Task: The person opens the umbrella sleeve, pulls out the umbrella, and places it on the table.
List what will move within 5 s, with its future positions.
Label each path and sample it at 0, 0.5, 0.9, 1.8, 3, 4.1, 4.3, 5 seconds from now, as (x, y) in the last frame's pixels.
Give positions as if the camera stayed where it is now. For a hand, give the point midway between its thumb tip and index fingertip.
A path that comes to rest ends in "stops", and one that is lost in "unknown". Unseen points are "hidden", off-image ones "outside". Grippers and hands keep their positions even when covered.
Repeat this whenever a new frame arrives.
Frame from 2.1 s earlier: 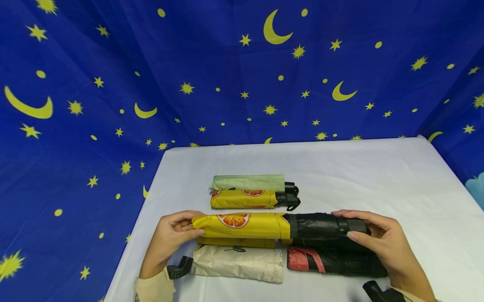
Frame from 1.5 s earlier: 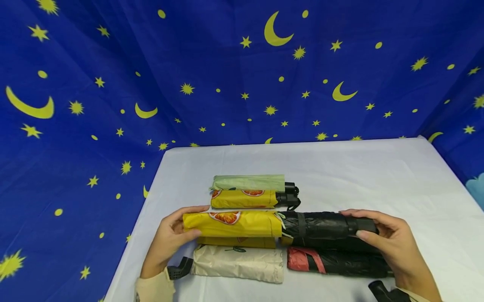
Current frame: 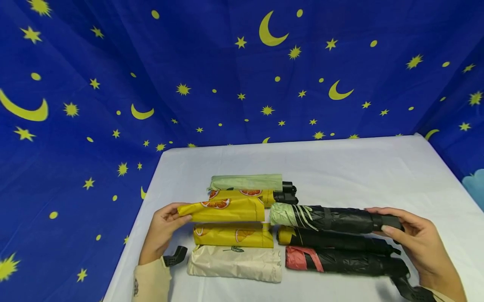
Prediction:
yellow orange-print umbrella sleeve: (225, 210) (231, 217) (235, 217) stops
yellow orange-print umbrella sleeve: (248, 195) (248, 195) (248, 195) (248, 195) (241, 198) (237, 188) (236, 183) (241, 185)
black umbrella with yellow tip: (284, 198) (284, 198) (284, 198) (284, 198) (284, 198) (284, 188) (290, 184) (302, 183)
left hand: (189, 212) (201, 214) (207, 213) (197, 193) (211, 200) (204, 190) (201, 184) (203, 186)
right hand: (379, 217) (375, 218) (366, 220) (327, 191) (289, 198) (294, 189) (301, 184) (303, 181)

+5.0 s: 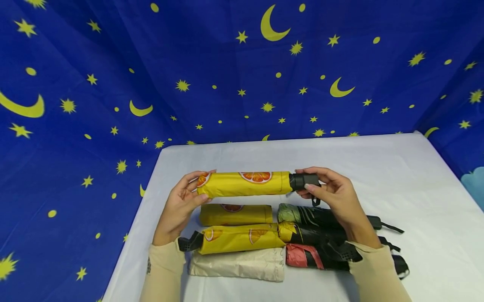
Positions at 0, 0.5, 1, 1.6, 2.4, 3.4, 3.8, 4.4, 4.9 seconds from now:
yellow orange-print umbrella sleeve: (244, 184) (244, 188) (250, 188) (248, 188) (243, 186) (238, 185) (239, 185) (234, 184) (232, 183)
black umbrella with yellow tip: (303, 181) (302, 185) (309, 184) (309, 186) (310, 184) (309, 183) (311, 183) (314, 181) (316, 180)
left hand: (203, 184) (211, 189) (221, 189) (219, 189) (212, 187) (206, 186) (205, 186) (200, 185) (199, 184)
right hand: (304, 179) (302, 183) (308, 183) (309, 186) (319, 181) (332, 178) (334, 178) (345, 176) (351, 175)

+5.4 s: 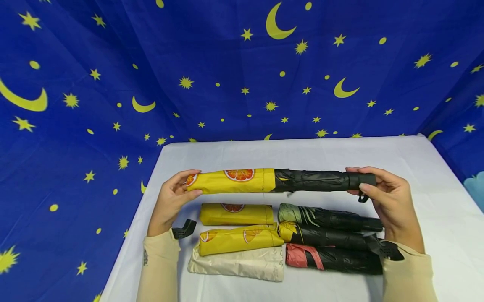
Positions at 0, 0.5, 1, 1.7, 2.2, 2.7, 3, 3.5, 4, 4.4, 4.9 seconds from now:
yellow orange-print umbrella sleeve: (231, 181) (229, 181) (232, 179) (237, 187) (239, 195) (238, 196) (237, 200) stops
black umbrella with yellow tip: (319, 180) (323, 182) (331, 180) (333, 190) (329, 197) (330, 200) (333, 203) stops
light green umbrella sleeve: (247, 181) (247, 181) (247, 181) (247, 181) (247, 181) (247, 181) (247, 181) (247, 181) (246, 181) (244, 175) (237, 180)
black umbrella with green striped tip: hidden hidden hidden (289, 182) (289, 182) (289, 182) (289, 182) (289, 182) (290, 181) (295, 173) (305, 172)
left hand: (198, 182) (196, 182) (193, 181) (209, 187) (215, 192) (212, 192) (205, 183) (213, 180) (213, 179) (208, 174) (201, 173)
right hand: (358, 176) (365, 177) (375, 177) (374, 186) (364, 193) (362, 199) (355, 194) (294, 184) (290, 183) (294, 174) (304, 173)

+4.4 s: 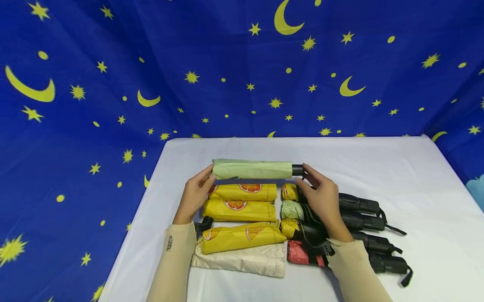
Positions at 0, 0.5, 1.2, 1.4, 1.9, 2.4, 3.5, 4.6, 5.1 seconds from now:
light green umbrella sleeve: (252, 169) (249, 172) (253, 185) (254, 185) (252, 186) (253, 184) (243, 178) (239, 176) (235, 172)
black umbrella with green striped tip: (298, 170) (309, 170) (316, 184) (317, 184) (317, 184) (320, 182) (321, 177) (325, 174) (327, 172)
left hand: (211, 169) (206, 168) (218, 180) (219, 181) (218, 181) (218, 179) (208, 175) (203, 172) (198, 170)
right hand: (298, 172) (308, 170) (308, 184) (309, 186) (311, 186) (316, 181) (335, 175) (353, 173) (365, 172)

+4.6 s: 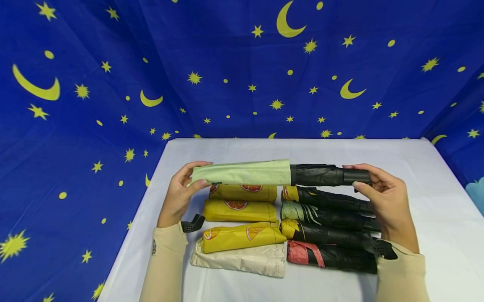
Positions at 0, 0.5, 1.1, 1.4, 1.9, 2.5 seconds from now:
light green umbrella sleeve: (241, 174) (237, 171) (235, 169) (231, 170) (235, 173) hidden
black umbrella with green striped tip: (325, 175) (327, 173) (333, 171) (334, 170) (331, 175) hidden
right hand: (353, 174) (365, 173) (374, 172) (377, 173) (369, 176) unknown

